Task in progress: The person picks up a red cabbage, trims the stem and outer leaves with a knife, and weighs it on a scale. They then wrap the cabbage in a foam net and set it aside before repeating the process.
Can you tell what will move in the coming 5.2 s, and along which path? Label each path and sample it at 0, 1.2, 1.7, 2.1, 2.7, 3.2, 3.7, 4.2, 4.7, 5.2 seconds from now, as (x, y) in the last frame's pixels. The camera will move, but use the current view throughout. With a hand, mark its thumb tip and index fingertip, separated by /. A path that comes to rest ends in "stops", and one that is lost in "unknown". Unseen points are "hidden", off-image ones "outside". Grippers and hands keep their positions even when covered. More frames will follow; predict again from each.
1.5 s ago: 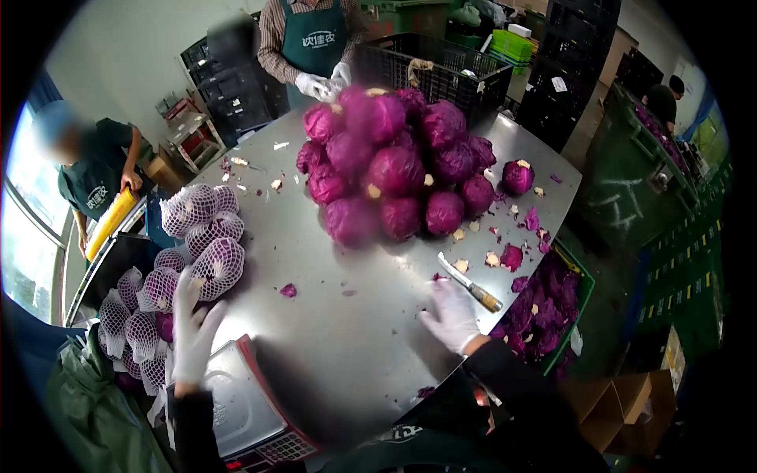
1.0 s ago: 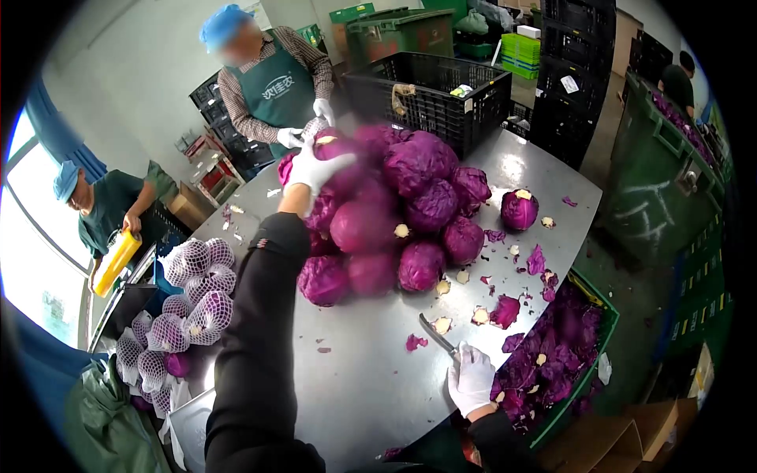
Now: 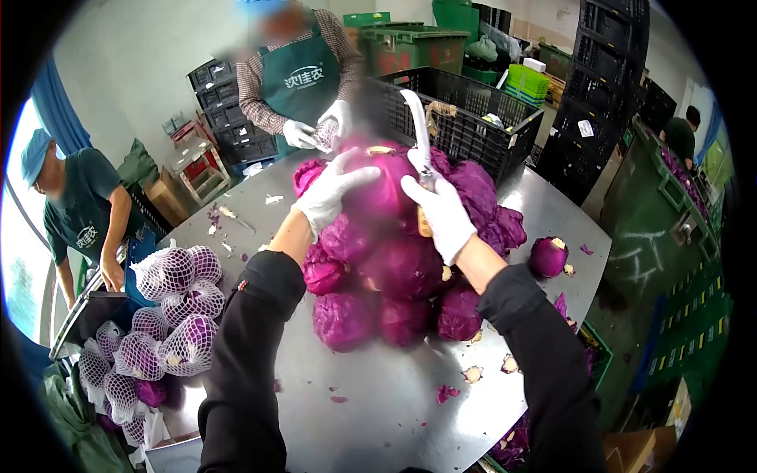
red cabbage: (380, 189) outside outside outside outside outside outside outside stops
curved knife with wooden handle: (425, 166) outside outside (433, 446) (454, 464) outside (459, 466) outside outside outside
pale cabbage stem slice: hidden hidden hidden hidden hidden hidden (475, 419) (483, 401) stops
left hand: (370, 171)/(366, 152) outside outside outside/(361, 458) outside/(391, 465) outside/(397, 453) outside/(385, 462) outside/(358, 469) outside/(366, 472) outside/(365, 471)
right hand: (402, 179)/(410, 158) outside outside/(428, 462) (428, 448)/(426, 446) (439, 469)/(444, 459) outside outside/(450, 470) outside outside outside/(420, 472)

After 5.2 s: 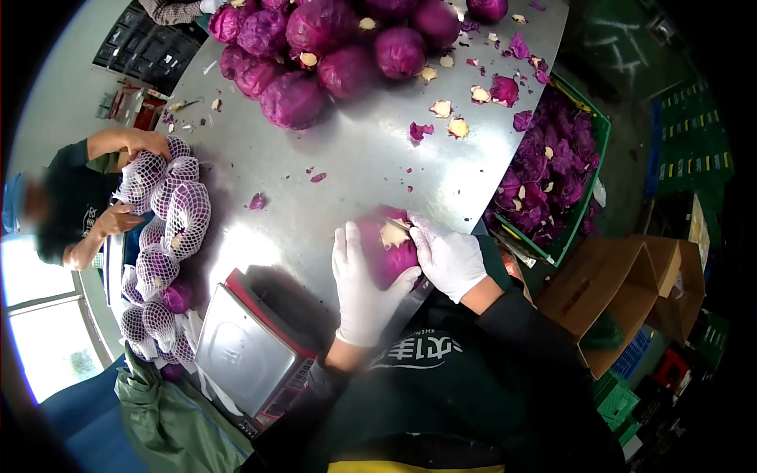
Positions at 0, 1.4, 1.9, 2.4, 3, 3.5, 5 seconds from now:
curved knife with wooden handle: (405, 227) hidden (406, 258) (392, 235) (410, 238) (392, 230) (433, 230)
left hand: (414, 273)/(350, 225) (399, 283)/(344, 230) (403, 278)/(343, 227) (406, 270)/(344, 225) (403, 274)/(344, 227) (407, 266)/(342, 225) (400, 272)/(357, 211)
right hand: (416, 233)/(416, 219) (441, 229)/(435, 196) (413, 268)/(417, 220) (405, 248)/(406, 210) (423, 247)/(417, 206) (407, 238)/(403, 200) (447, 236)/(458, 238)

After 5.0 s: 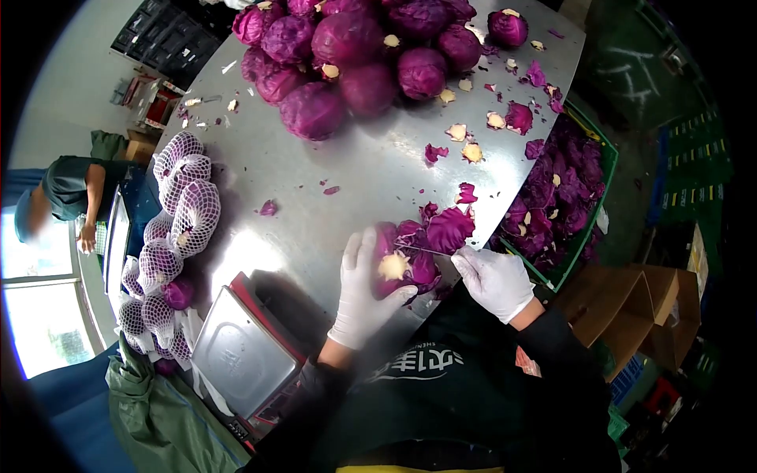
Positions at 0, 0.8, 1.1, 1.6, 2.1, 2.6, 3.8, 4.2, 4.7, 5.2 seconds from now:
red cabbage: (402, 260) (377, 288) (359, 304) (344, 307) (355, 291) (365, 299) (355, 290) (359, 283) (377, 281) (368, 279)
curved knife with wooden handle: (442, 253) (415, 261) (390, 273) (409, 260) (425, 249) (407, 278) (415, 234) (397, 271) (415, 253) (415, 275)
crinkled red cabbage leaf: (450, 229) (400, 232) stops
broad red cabbage leaf: hidden hidden hidden (458, 137) (488, 137) stops
left hand: (407, 290)/(370, 229) (380, 333)/(335, 278) (378, 319)/(331, 276) (349, 313)/(315, 280) (347, 297)/(321, 276) (377, 313)/(332, 280) (331, 292)/(325, 274) (357, 279)/(335, 264) (387, 281)/(346, 260) (360, 278)/(339, 260)
right hand: (456, 260)/(466, 262) (400, 273)/(397, 245) (382, 289)/(385, 260) (439, 183)/(457, 145) (427, 261)/(423, 251) (398, 302)/(387, 268) (391, 264)/(392, 240) (387, 283)/(386, 246) (404, 268)/(402, 240) (396, 290)/(405, 267)

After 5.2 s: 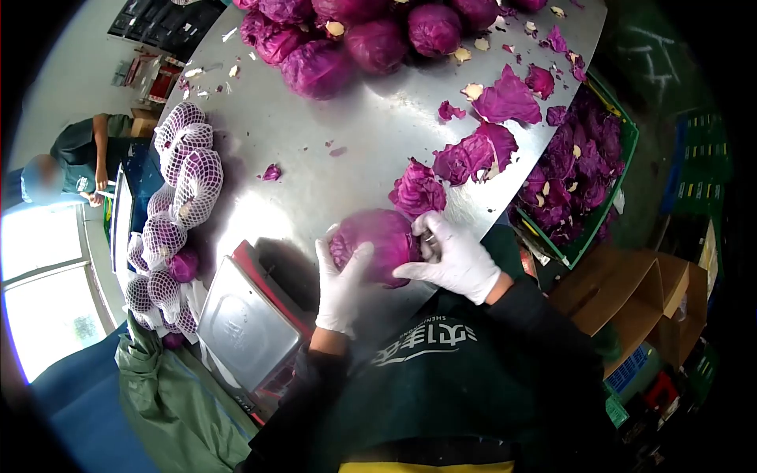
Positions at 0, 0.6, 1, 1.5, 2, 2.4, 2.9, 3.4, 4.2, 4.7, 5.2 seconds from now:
red cabbage: (375, 247) (373, 248) (367, 249) (382, 251) (390, 253) (388, 254) (389, 252) (387, 252) (373, 257) (378, 259) (373, 253)
curved knife with wooden handle: (426, 244) (451, 214) (403, 230) (406, 220) (411, 219) (415, 218) (379, 228) (366, 228) (406, 213) (431, 204) (435, 244)
left hand: (366, 245)/(344, 226) (357, 246)/(341, 224) (348, 240)/(338, 220) (385, 254)/(357, 219) (395, 260)/(359, 222) (395, 267)/(360, 225) (398, 265)/(361, 220) (398, 265)/(368, 219) (385, 256)/(372, 204) (384, 280)/(367, 217) (370, 261)/(347, 217)
right hand: (405, 260)/(416, 235) (427, 224)/(427, 205) (398, 244)/(396, 219) (397, 248)/(396, 213) (442, 204)/(444, 192) (402, 250)/(395, 220) (409, 213)/(412, 206) (393, 235)/(394, 218) (395, 231)/(361, 213) (402, 218)/(398, 191) (426, 244)/(417, 226)

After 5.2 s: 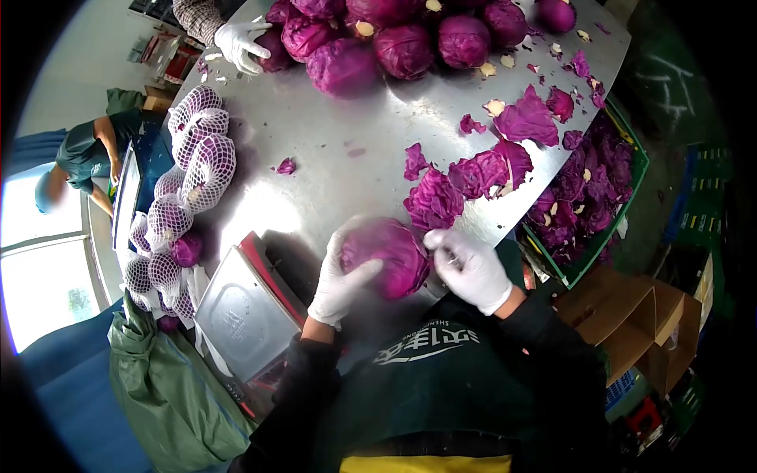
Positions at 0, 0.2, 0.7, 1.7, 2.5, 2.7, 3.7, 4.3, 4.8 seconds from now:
red cabbage: (384, 258) (373, 249) (371, 244) (367, 240) (372, 277) (371, 268) (244, 187) (212, 269) (206, 332)
curved knife with wooden handle: (447, 255) (483, 224) (454, 189) (460, 208) (407, 226) (422, 209) (392, 155) (256, 236) (206, 299)
left hand: (381, 266)/(362, 220) (348, 243)/(344, 221) (337, 233)/(340, 220) (378, 245)/(379, 214) (412, 303)/(402, 250) (420, 303)/(411, 266) (245, 181)/(216, 168) (226, 300)/(171, 277) (234, 364)/(191, 353)
right hand: (438, 254)/(431, 237) (459, 229)/(460, 201) (429, 213)/(428, 201) (429, 238)/(418, 199) (381, 256)/(389, 251) (391, 233)/(395, 229) (374, 176)/(370, 164) (237, 237)/(240, 235) (216, 323)/(200, 295)

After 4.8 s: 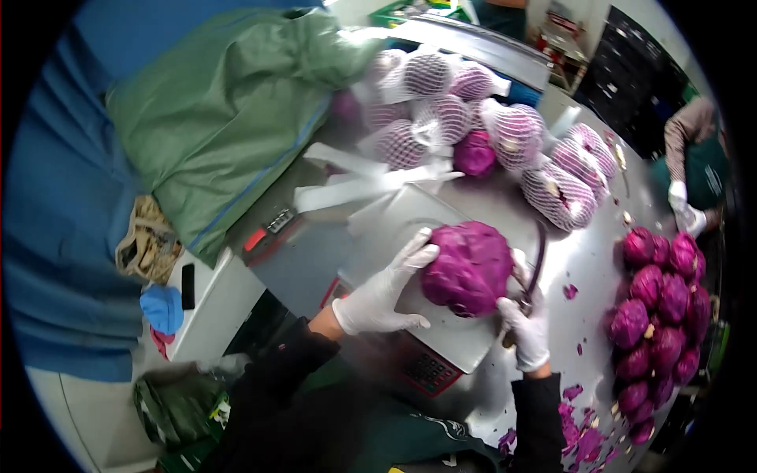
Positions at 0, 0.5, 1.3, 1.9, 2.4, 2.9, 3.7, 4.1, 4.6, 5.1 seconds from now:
red cabbage: (467, 268) (469, 266) (469, 266) (469, 266) (469, 266) (470, 256) (455, 321) (415, 215) (332, 141) (343, 124)
curved knife with wooden handle: (530, 290) (540, 333) hidden hidden hidden hidden hidden (540, 333) (540, 333) (547, 340)
white foam net sleeve: (349, 162) (354, 140) (516, 375) (505, 379) (478, 335) (466, 245) (445, 313) (415, 210) (335, 144) (328, 126)
left hand: (429, 315)/(438, 249) (321, 160)/(320, 153) (525, 364)/(533, 356) (506, 302)/(525, 326) (423, 369)/(424, 355) (403, 231)/(408, 226) (430, 320)/(439, 292) (397, 231)/(394, 198) (305, 117)/(308, 124) (332, 105)/(327, 100)
right hand: (499, 301)/(516, 261) (532, 349)/(549, 328) (527, 376)/(526, 353) (568, 405)/(541, 385) (517, 342)/(538, 316) (505, 249)/(501, 232) (507, 256)/(495, 248) (429, 273)/(420, 262) (496, 319)/(486, 311) (545, 355)/(553, 349)

